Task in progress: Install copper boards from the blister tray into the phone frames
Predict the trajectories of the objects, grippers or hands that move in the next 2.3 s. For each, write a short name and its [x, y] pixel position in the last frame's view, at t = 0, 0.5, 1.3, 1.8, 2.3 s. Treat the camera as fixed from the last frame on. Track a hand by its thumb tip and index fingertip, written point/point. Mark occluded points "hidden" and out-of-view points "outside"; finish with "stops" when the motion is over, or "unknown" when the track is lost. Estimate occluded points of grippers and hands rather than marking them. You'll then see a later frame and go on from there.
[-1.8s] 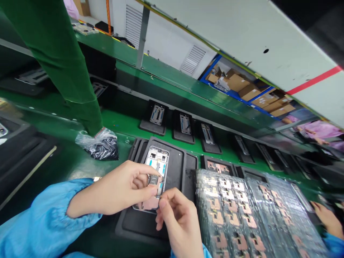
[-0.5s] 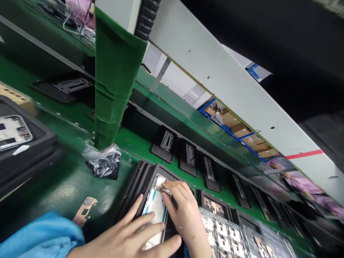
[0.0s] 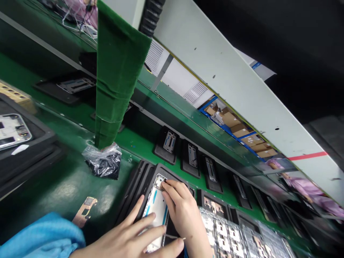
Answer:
copper board: [163, 185] [161, 184] [182, 181] hidden hidden
black foam tray with phone frame: [157, 208] [157, 208] [162, 215] [161, 133] [160, 138]
left hand: outside/[183, 242] outside/[181, 242] [166, 196]/[162, 176] [167, 124]/[162, 120] [167, 137]/[166, 132]
right hand: [166, 191]/[160, 184] [164, 191]/[156, 187] [199, 231]/[198, 213] [279, 206]/[267, 205] unknown

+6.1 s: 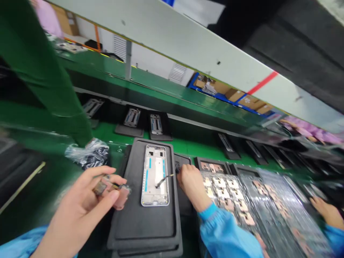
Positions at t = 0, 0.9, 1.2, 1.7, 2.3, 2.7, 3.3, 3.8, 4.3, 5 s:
copper board: [114, 192] [132, 219] [134, 218] [137, 216] [133, 213] [158, 225] [220, 193] [176, 137] [152, 148] [151, 149]
left hand: [115, 183]/[110, 173] [139, 223]/[143, 205] [138, 220]/[141, 202] [134, 224]/[143, 199] [139, 222]/[148, 196] [155, 202]/[160, 199] [213, 182]/[200, 168] [147, 159]/[149, 144] [143, 166]/[147, 148] [143, 164]/[147, 147]
right hand: [182, 173]/[182, 176] [153, 214]/[153, 225] [152, 213]/[154, 227] [148, 214]/[150, 228] [146, 209]/[150, 228] [194, 239]/[178, 205] [247, 208]/[208, 174] [173, 141]/[177, 137] [153, 153]/[149, 146] [152, 152]/[150, 148]

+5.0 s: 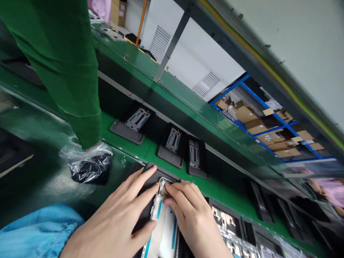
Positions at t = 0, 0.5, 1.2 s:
copper board: [166, 190] [168, 191] [194, 204]
black foam tray with phone frame: [160, 219] [160, 219] [159, 227]
left hand: [149, 212]/[161, 184] [147, 209]/[160, 182] [160, 212]/[157, 175]
right hand: [167, 197]/[165, 187] [178, 206]/[162, 186] outside/[200, 224]

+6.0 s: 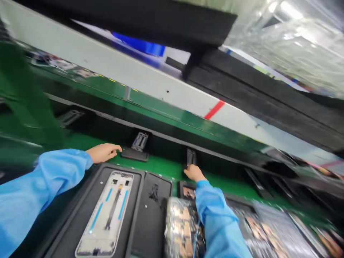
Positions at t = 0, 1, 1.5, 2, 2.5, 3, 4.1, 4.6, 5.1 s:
black foam tray with phone frame: [103, 214] [24, 229] outside stops
copper board: hidden outside outside [57, 214] [62, 219] [58, 223] [62, 234] [64, 249] outside
right hand: [182, 167]/[185, 164] [209, 250]/[213, 253] outside [157, 209]/[160, 209] [153, 212]/[158, 209] [157, 212]/[162, 211] [121, 228]/[116, 235] [88, 246]/[78, 253] outside

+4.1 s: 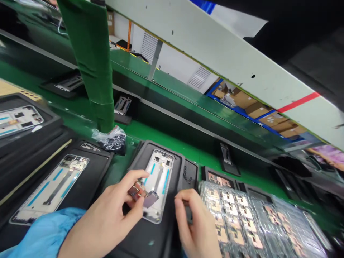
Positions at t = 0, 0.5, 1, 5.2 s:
copper board: [144, 194] [148, 204] [143, 221] [153, 169]
left hand: [142, 196]/[147, 177] [144, 206]/[155, 188] [141, 219]/[155, 192] [118, 195]/[125, 169]
right hand: [181, 197]/[177, 202] [164, 206]/[160, 209] [157, 214]/[156, 227] [170, 188]/[151, 166]

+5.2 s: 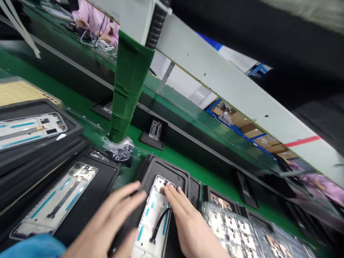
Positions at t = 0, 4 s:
right hand: [181, 210]/[165, 186] [203, 213]/[197, 218]

